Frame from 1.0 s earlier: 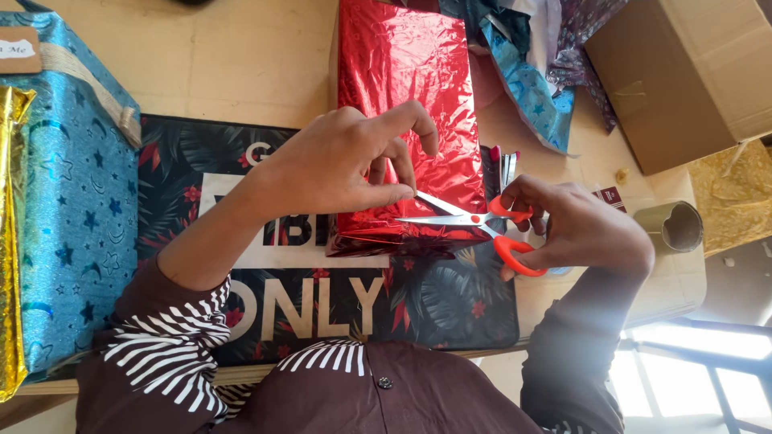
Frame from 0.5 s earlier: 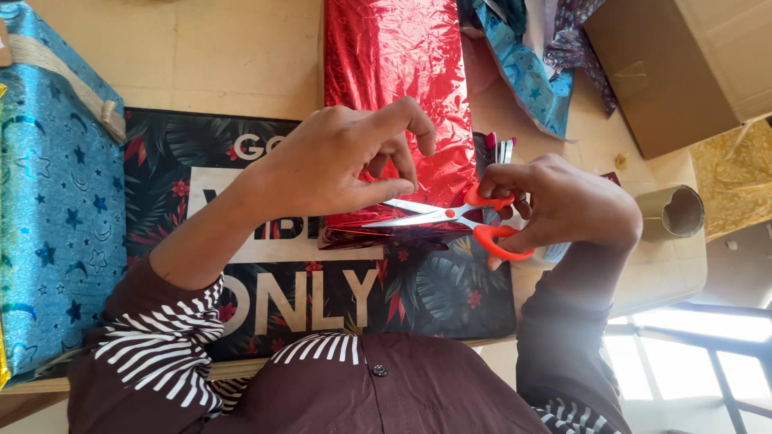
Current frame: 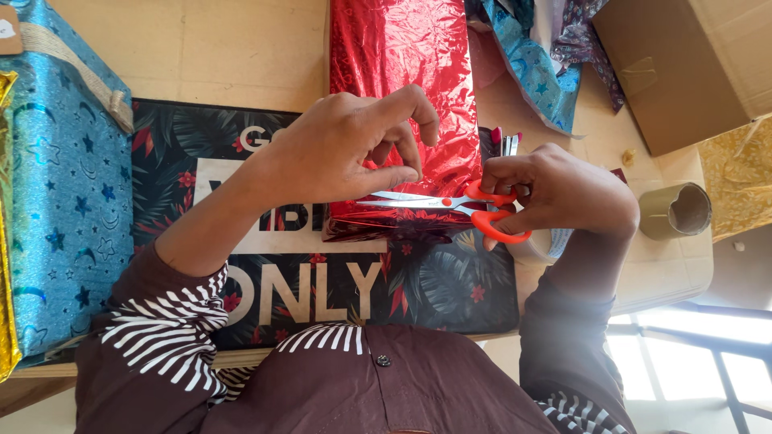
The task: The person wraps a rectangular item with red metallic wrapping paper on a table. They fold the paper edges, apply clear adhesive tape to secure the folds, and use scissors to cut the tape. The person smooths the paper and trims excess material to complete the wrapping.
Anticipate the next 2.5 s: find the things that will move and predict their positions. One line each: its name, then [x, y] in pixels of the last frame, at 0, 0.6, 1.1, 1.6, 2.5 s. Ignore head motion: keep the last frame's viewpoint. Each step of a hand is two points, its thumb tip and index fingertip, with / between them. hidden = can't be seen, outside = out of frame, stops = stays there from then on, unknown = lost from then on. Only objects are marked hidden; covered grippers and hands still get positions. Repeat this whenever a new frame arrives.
orange-handled scissors: [451, 203] [455, 206] [544, 127] [563, 118] [564, 120]
left hand: [414, 180]/[420, 130] [415, 166]/[416, 120] [319, 43]/[301, 41] [257, 21]/[249, 40] [377, 95]/[349, 65]
right hand: [490, 228]/[490, 198] [493, 228]/[494, 201] [569, 167]/[572, 149] [587, 155]/[598, 144] [588, 158]/[603, 140]

